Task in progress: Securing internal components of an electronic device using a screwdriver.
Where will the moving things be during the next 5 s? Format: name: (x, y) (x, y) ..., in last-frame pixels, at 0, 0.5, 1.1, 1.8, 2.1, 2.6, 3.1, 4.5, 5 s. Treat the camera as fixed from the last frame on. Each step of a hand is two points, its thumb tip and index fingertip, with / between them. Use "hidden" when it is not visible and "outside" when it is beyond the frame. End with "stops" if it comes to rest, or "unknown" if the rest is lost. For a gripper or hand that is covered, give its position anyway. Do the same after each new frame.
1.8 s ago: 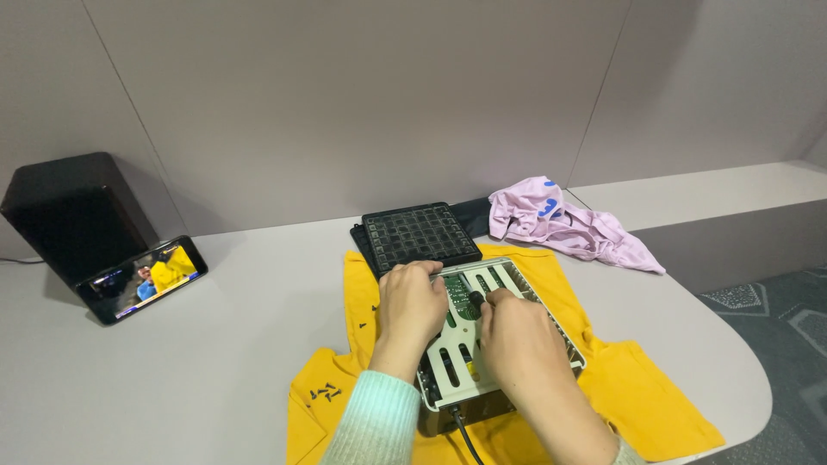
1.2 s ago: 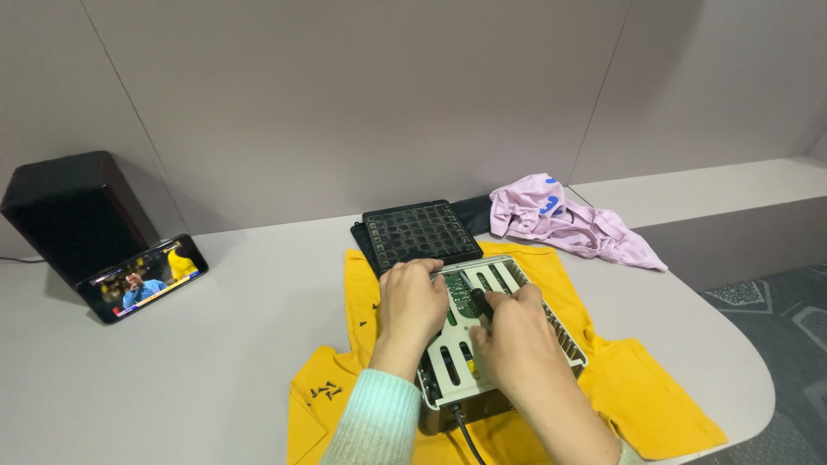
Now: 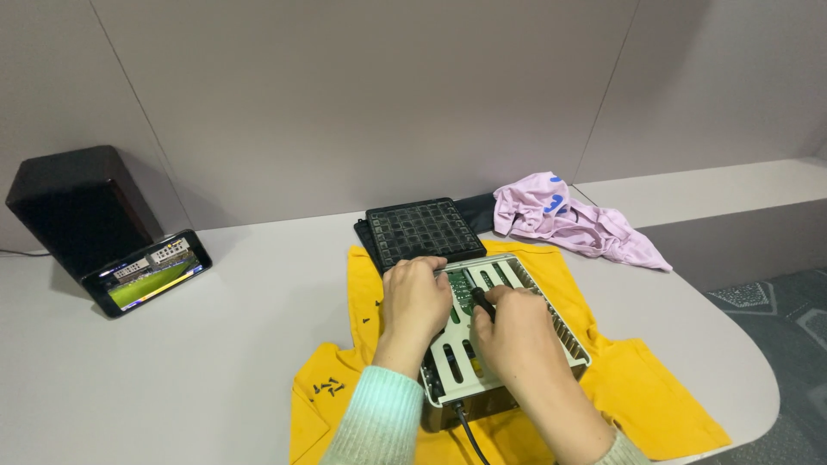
black-handled screwdriver: (481, 298) (530, 299) (529, 360) (481, 374) (477, 373) (484, 378) (492, 371) (540, 357) (570, 316)
small black screw: (377, 302) (377, 302) (399, 305) (433, 309) (429, 310) (437, 318) (453, 318) (499, 299) (549, 251)
left hand: (442, 275)/(442, 260) (366, 283)/(371, 291) (364, 280)/(376, 282) (423, 303)/(440, 308) (424, 302)/(435, 305) (431, 303)/(443, 321) (450, 303)/(464, 314) (499, 288)/(504, 306) (527, 257)/(529, 272)
right hand: (480, 308)/(491, 296) (557, 307)/(541, 320) (529, 393)/(507, 376) (487, 407)/(490, 369) (485, 408)/(489, 369) (493, 410)/(491, 371) (502, 400)/(500, 364) (546, 388)/(547, 351) (568, 341)/(574, 336)

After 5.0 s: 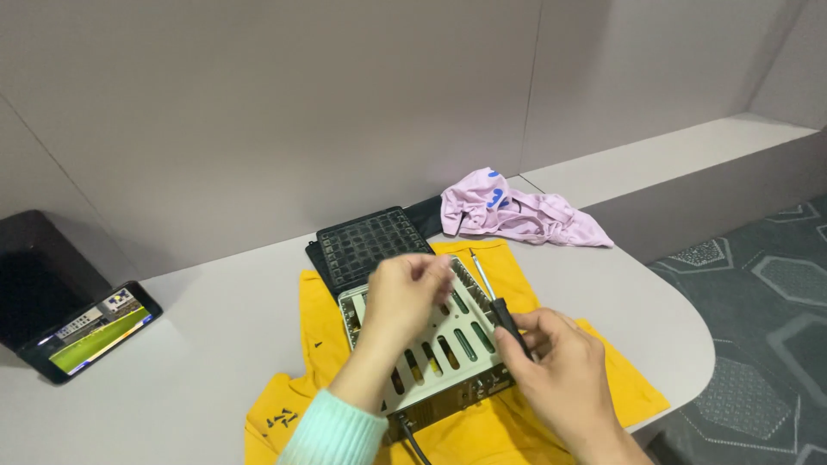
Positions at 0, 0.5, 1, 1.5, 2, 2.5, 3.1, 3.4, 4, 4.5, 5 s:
black-handled screwdriver: (500, 311) (478, 292) (471, 290) (465, 285) (475, 289) stops
left hand: (449, 261)/(457, 275) (434, 266)/(435, 260) (434, 268)/(432, 260) (433, 271)/(429, 260) (430, 267)/(431, 263) (427, 269)/(429, 263) (425, 269)/(431, 264) (427, 268)/(430, 264) (425, 269)/(430, 267) (432, 266)/(433, 257) (434, 268)/(430, 255)
right hand: (500, 336)/(507, 330) (484, 301)/(488, 299) (474, 307)/(485, 288) (478, 300)/(482, 291) (487, 301)/(495, 290) (478, 312)/(495, 289) (494, 292)/(492, 302) (492, 292)/(493, 291) (485, 310)/(498, 287) (495, 293)/(497, 293) (476, 301)/(497, 289)

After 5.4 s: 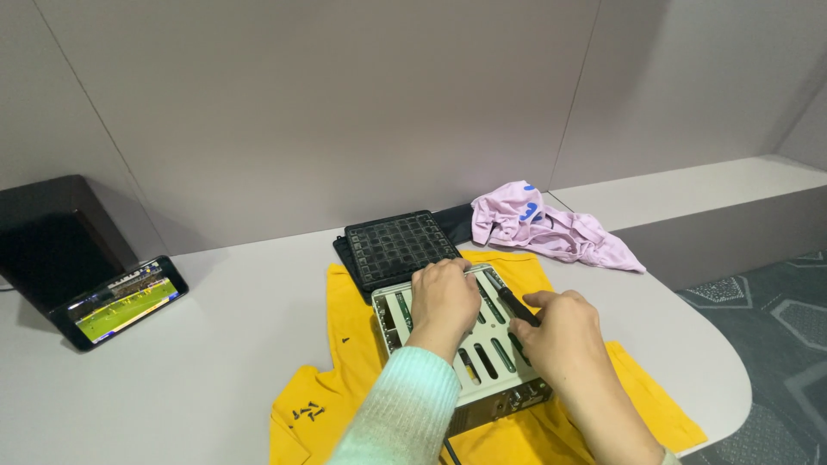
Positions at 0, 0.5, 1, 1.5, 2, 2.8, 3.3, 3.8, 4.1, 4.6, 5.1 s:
black-handled screwdriver: (509, 300) (506, 295) (504, 295) (506, 295) (501, 290) (501, 289) (496, 283) (496, 289) (521, 294) (448, 372) (447, 370)
small black screw: (345, 340) (345, 340) (345, 340) (345, 340) (345, 340) (345, 340) hidden hidden hidden (391, 313) (393, 317)
left hand: (472, 274)/(466, 261) (470, 275)/(467, 263) (470, 279)/(467, 268) (469, 279)/(466, 269) (470, 280)/(466, 268) (470, 279)/(467, 269) (408, 248)/(413, 236) (350, 344)/(346, 332) (333, 353)/(344, 357) (370, 306)/(375, 304) (388, 319)/(393, 305)
right hand: (518, 323)/(529, 298) (522, 298)/(526, 293) (507, 302)/(524, 295) (511, 302)/(523, 276) (512, 292)/(519, 286) (512, 291)/(518, 279) (509, 289)/(504, 284) (510, 293)/(515, 283) (530, 299)/(523, 291) (451, 389)/(445, 357) (448, 392)/(447, 356)

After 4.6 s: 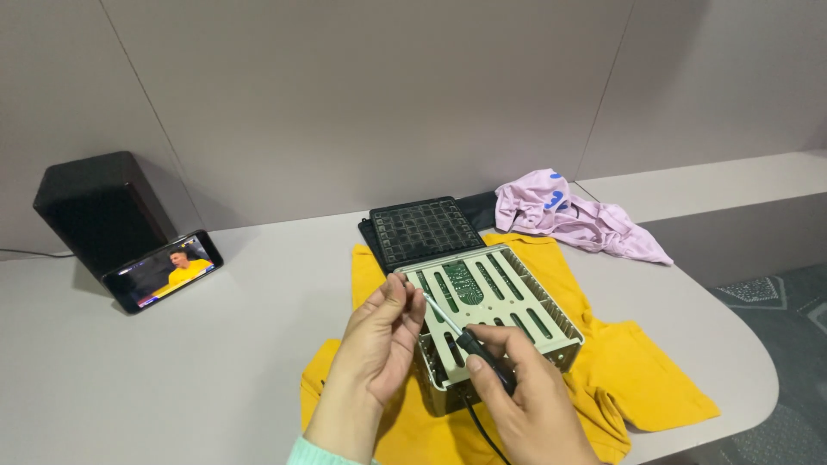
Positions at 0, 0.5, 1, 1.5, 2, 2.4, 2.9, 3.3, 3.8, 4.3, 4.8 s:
black-handled screwdriver: (470, 344) (470, 341) (472, 345) (454, 334) (434, 311) (423, 305) stops
left hand: (397, 279)/(401, 278) (415, 291)/(419, 280) (426, 298)/(427, 284) (419, 287)/(416, 269) (390, 280)/(394, 264) stops
right hand: (473, 359)/(467, 331) (471, 361)/(471, 328) (475, 366)/(476, 346) (454, 350)/(457, 332) (434, 321)/(443, 312) (426, 313)/(432, 311) (425, 314)/(432, 314) (424, 314)/(432, 316) (417, 305)/(432, 301) (420, 306)/(427, 314) (411, 311)/(428, 297)

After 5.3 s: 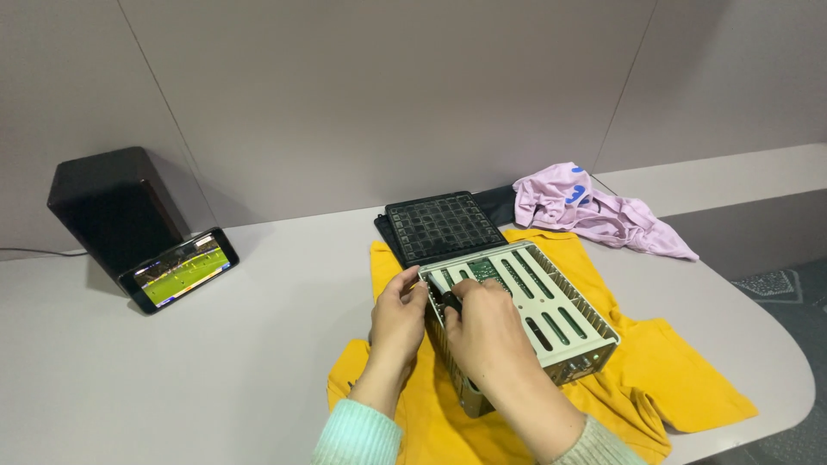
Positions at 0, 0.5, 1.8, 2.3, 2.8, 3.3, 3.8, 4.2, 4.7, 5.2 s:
left hand: (422, 285)/(420, 268) (423, 283)/(419, 265) (465, 300)/(446, 326) (464, 297)/(437, 324) (463, 294)/(436, 324) (461, 295)/(437, 324) (462, 295)/(437, 326) (461, 291)/(437, 325) (452, 285)/(432, 336) (409, 297)/(416, 298)
right hand: (453, 309)/(457, 288) (455, 297)/(460, 288) (463, 320)/(479, 326) (467, 327)/(484, 334) (464, 327)/(481, 333) (465, 325)/(483, 332) (465, 327)/(483, 333) (463, 324)/(483, 331) (453, 330)/(466, 304) (462, 324)/(466, 304)

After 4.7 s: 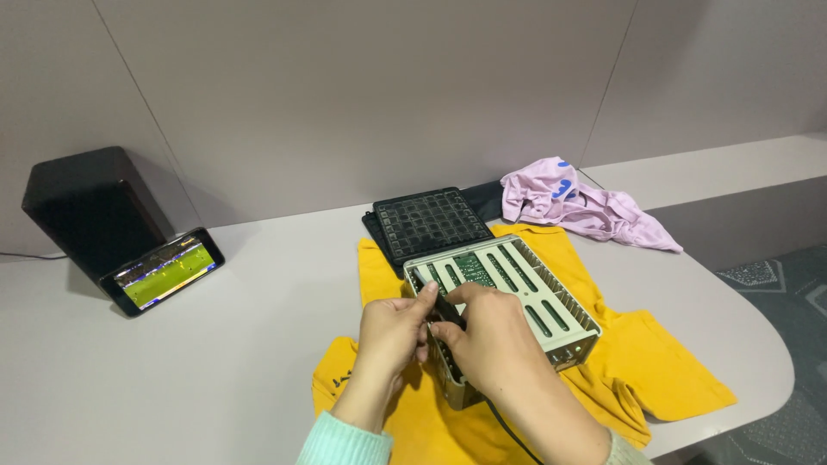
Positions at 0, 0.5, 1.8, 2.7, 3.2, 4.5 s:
left hand: (437, 281)/(417, 331) (395, 293)/(402, 293) (420, 318)/(445, 291) (437, 311)/(449, 295) (428, 312)/(435, 281) (429, 308)/(434, 276)
right hand: (438, 325)/(451, 299) (448, 319)/(452, 299) (429, 319)/(444, 309) (444, 313)/(462, 331) stops

